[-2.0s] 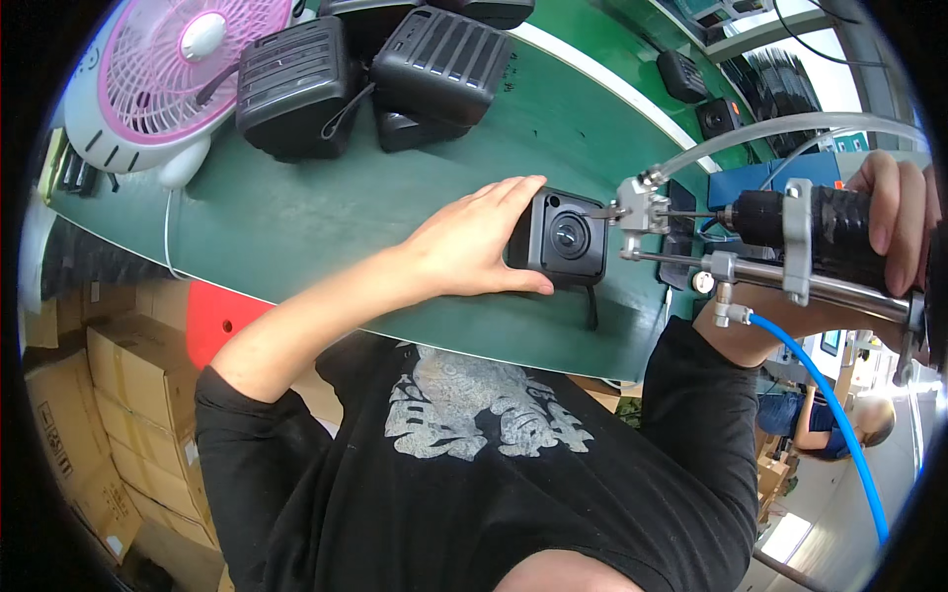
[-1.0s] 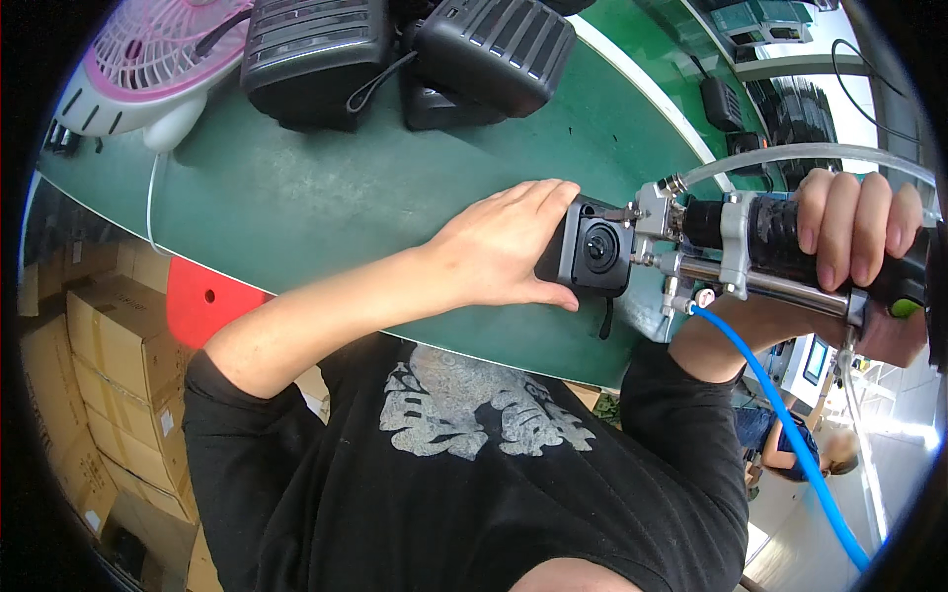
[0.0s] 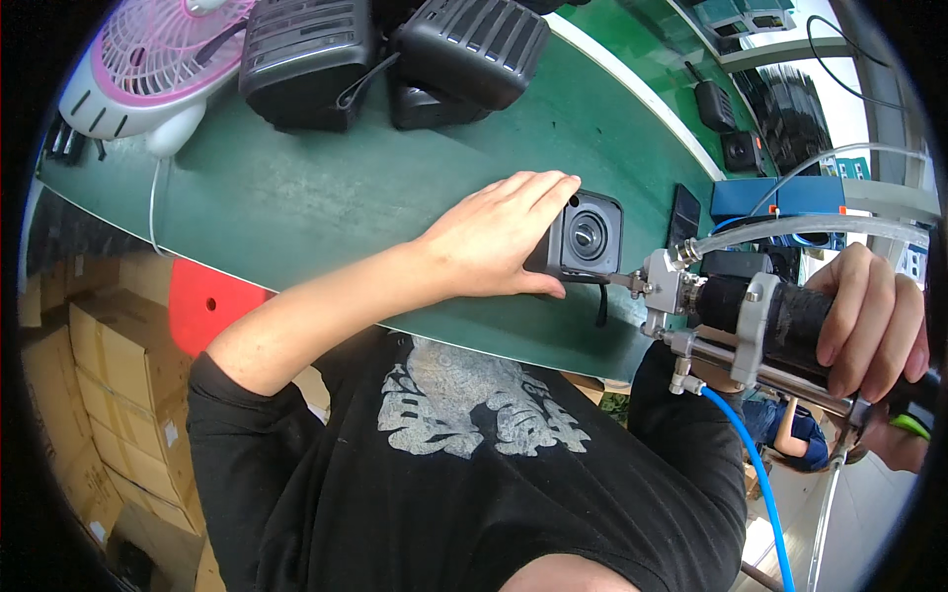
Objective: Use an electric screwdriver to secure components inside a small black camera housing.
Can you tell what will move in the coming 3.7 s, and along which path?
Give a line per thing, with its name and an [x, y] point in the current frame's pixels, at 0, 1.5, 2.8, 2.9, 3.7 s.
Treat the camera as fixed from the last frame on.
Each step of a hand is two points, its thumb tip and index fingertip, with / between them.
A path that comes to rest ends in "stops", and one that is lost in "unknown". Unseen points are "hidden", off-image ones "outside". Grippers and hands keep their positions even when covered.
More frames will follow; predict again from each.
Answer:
electric screwdriver: [785, 323] [884, 269] [881, 286] [883, 290] [835, 227]
small black housing: [581, 237] [733, 117] stops
small black housing: [714, 105] [714, 105] hidden hidden [535, 226]
left hand: [556, 286]/[576, 178] [684, 74]/[709, 61] [586, 159]/[666, 90] [555, 190]/[632, 112] [507, 272]/[544, 163]

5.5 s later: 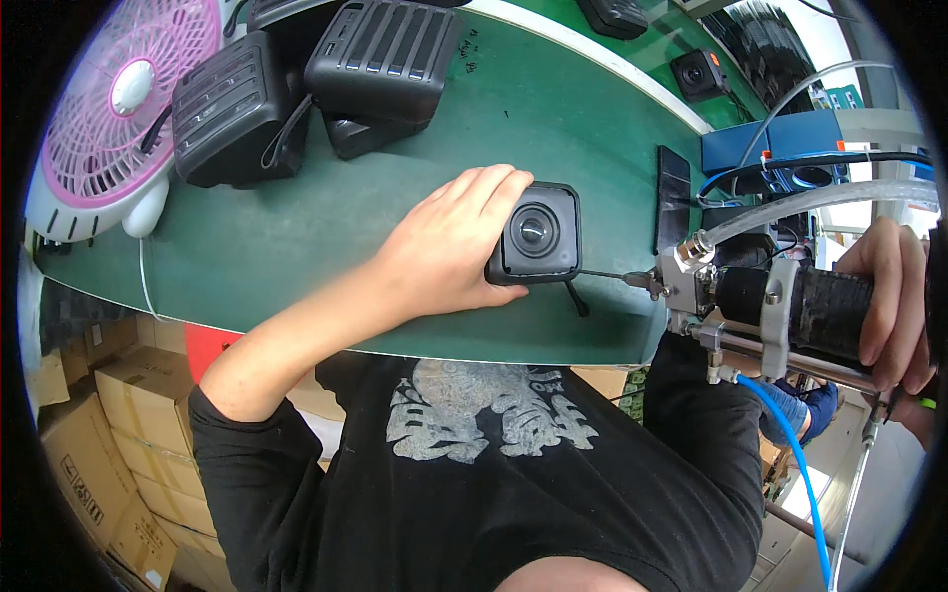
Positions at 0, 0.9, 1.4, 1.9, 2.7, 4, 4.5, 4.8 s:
electric screwdriver: [800, 306] [779, 220] [763, 179] [852, 259] [760, 278] [862, 172] [883, 168] [873, 181]
small black housing: [535, 232] [552, 217] [565, 224] [557, 216] [562, 214] [641, 30] stops
small black housing: [615, 13] [615, 13] [615, 13] [615, 13] [615, 13] [615, 13] [729, 99] [738, 103]
left hand: [511, 277]/[527, 178] [538, 278]/[516, 155] [547, 280]/[535, 169] [546, 271]/[528, 161] [545, 267]/[533, 162] outside [631, 62]/[650, 65] [624, 37]/[659, 48]

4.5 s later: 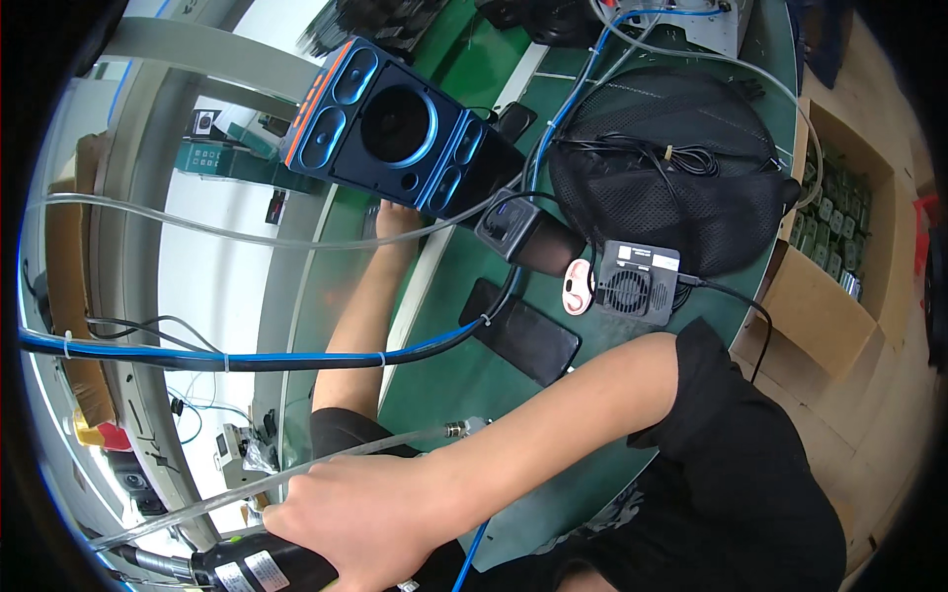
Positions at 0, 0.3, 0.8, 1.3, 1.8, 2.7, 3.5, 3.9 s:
electric screwdriver: [289, 559] [300, 560] [312, 513] [311, 536] [320, 545] [347, 564] [400, 573] [337, 583]
small black housing: [385, 221] [382, 220] [423, 391] [466, 515] [465, 517] [467, 510] [466, 514] [439, 542]
left hand: [419, 211]/[421, 185] [390, 230]/[394, 193] [410, 478]/[372, 435] [517, 512]/[448, 491] [528, 493]/[454, 476] [524, 490]/[452, 474] [529, 489]/[454, 471] [514, 487]/[431, 467]
right hand: outside/[316, 532] outside/[330, 526] [342, 581]/[319, 507] [212, 579]/[246, 519] outside/[245, 559] unknown

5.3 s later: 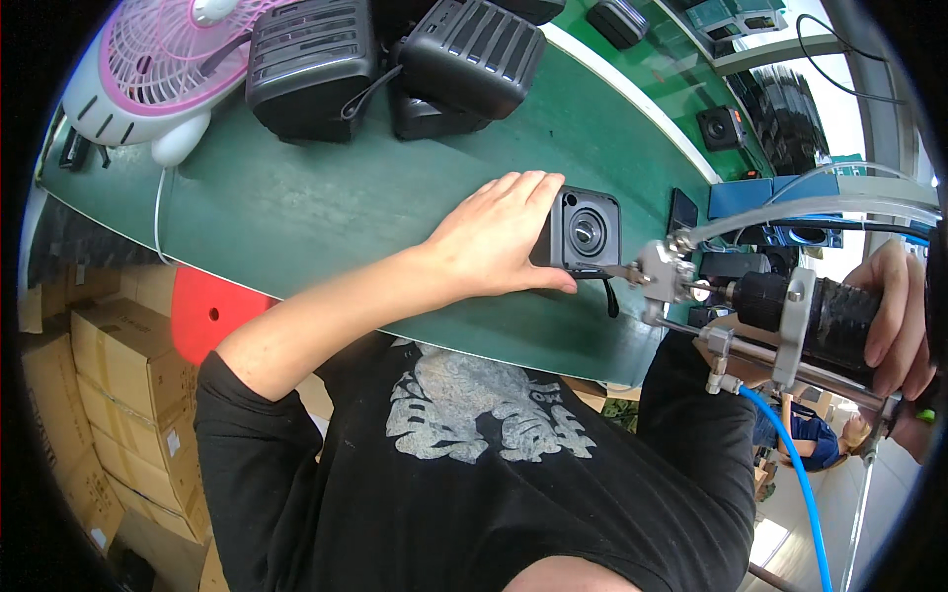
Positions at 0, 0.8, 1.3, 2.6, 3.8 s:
electric screwdriver: [815, 315] [812, 288] [859, 232] [922, 209] [868, 204]
small black housing: [581, 232] [585, 233] [629, 183] [725, 118] [725, 118]
small black housing: [616, 22] [616, 22] [616, 22] [646, 43] [574, 226]
left hand: [566, 285]/[554, 176] [559, 280]/[557, 175] [578, 200]/[618, 127] [605, 33]/[636, 51] [552, 273]/[574, 164]

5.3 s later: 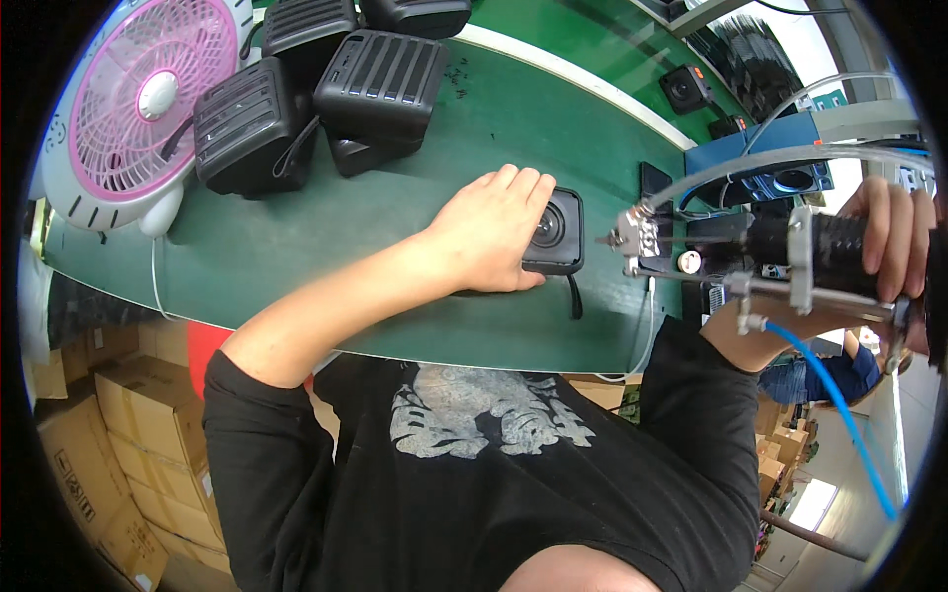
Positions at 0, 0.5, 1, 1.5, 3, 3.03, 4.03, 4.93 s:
electric screwdriver: [815, 247] [779, 267] [773, 272] [762, 268] [746, 157] [745, 156] [761, 176] [720, 152]
left hand: [530, 270]/[540, 183] [530, 270]/[540, 183] [528, 270]/[538, 181] [526, 270]/[536, 180] [540, 284]/[530, 172] [541, 285]/[530, 172] [520, 222]/[526, 209] [541, 269]/[526, 176]

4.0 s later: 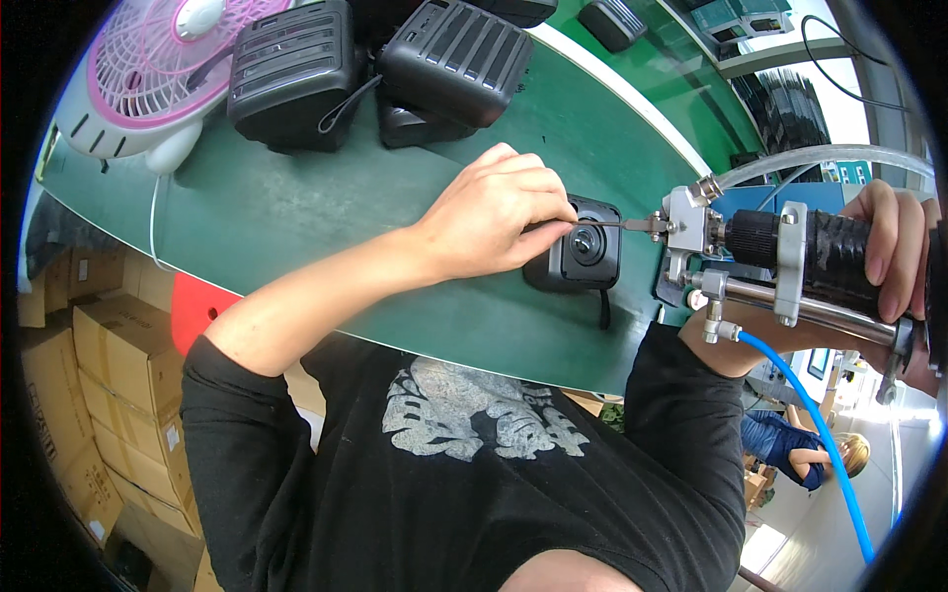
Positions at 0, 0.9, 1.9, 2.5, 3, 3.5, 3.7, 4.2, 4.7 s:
electric screwdriver: [818, 252] [787, 219] [797, 311] [789, 315] [787, 310] [859, 202] [848, 202] hidden hidden
small black housing: [578, 246] [583, 248] [577, 232] [581, 238] [588, 238] [560, 229] [567, 131] outside hidden
small black housing: [610, 22] [610, 22] [610, 22] [610, 22] [610, 22] [610, 22] [610, 22] [610, 22] [714, 105]
left hand: [556, 232]/[566, 221] [566, 284]/[569, 186] [555, 279]/[564, 174] [556, 285]/[564, 180] [562, 282]/[574, 182] [545, 258]/[586, 180] [559, 157]/[592, 103] outside [611, 52]/[638, 71]

